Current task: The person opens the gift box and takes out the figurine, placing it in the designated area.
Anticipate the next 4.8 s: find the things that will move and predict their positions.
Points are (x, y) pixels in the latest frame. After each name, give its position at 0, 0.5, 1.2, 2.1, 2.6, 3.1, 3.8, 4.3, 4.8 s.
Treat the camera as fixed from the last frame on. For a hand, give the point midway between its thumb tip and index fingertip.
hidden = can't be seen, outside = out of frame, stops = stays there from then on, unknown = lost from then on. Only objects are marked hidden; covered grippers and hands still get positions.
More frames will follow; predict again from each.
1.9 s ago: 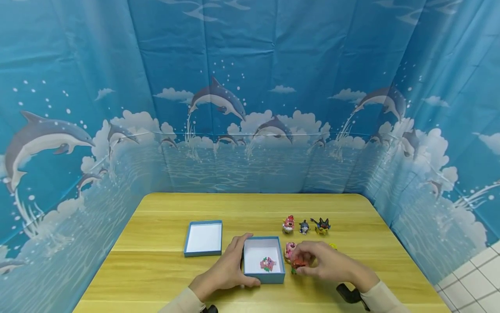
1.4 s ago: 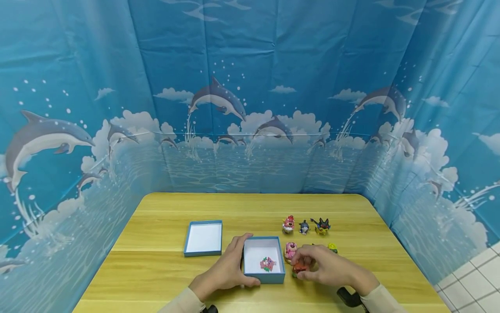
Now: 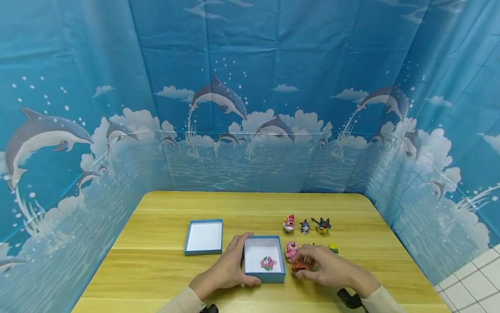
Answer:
right hand: (300, 269) (300, 268) (302, 264) (281, 255) (272, 264) (272, 267) (270, 266) (270, 265) (268, 260)

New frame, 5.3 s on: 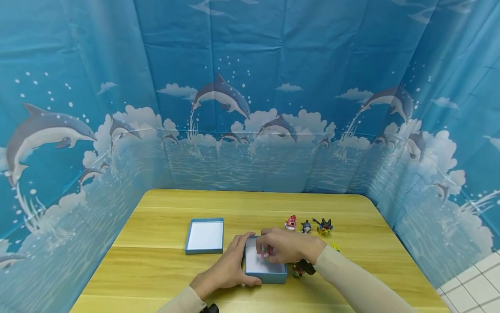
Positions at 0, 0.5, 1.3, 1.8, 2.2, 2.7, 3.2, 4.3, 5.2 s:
small pink figurine with green accents: (266, 253) (269, 250) (273, 247) (277, 245) (283, 246) (291, 246) (298, 245) (310, 250) (317, 260)
right hand: (271, 257) (270, 254) (274, 250) (279, 248) (284, 246) (293, 245) (299, 247) (312, 251) (319, 262)

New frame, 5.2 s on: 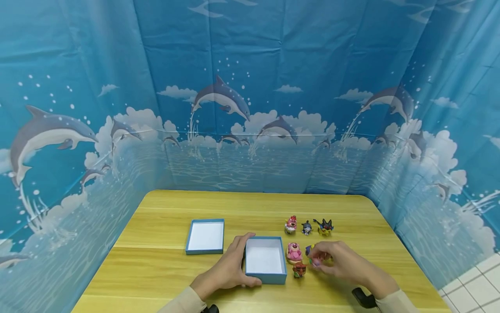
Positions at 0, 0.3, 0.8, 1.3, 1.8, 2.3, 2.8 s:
small pink figurine with green accents: (317, 261) (318, 265) (319, 268) (318, 270) stops
right hand: (319, 263) (319, 268) (320, 272) stops

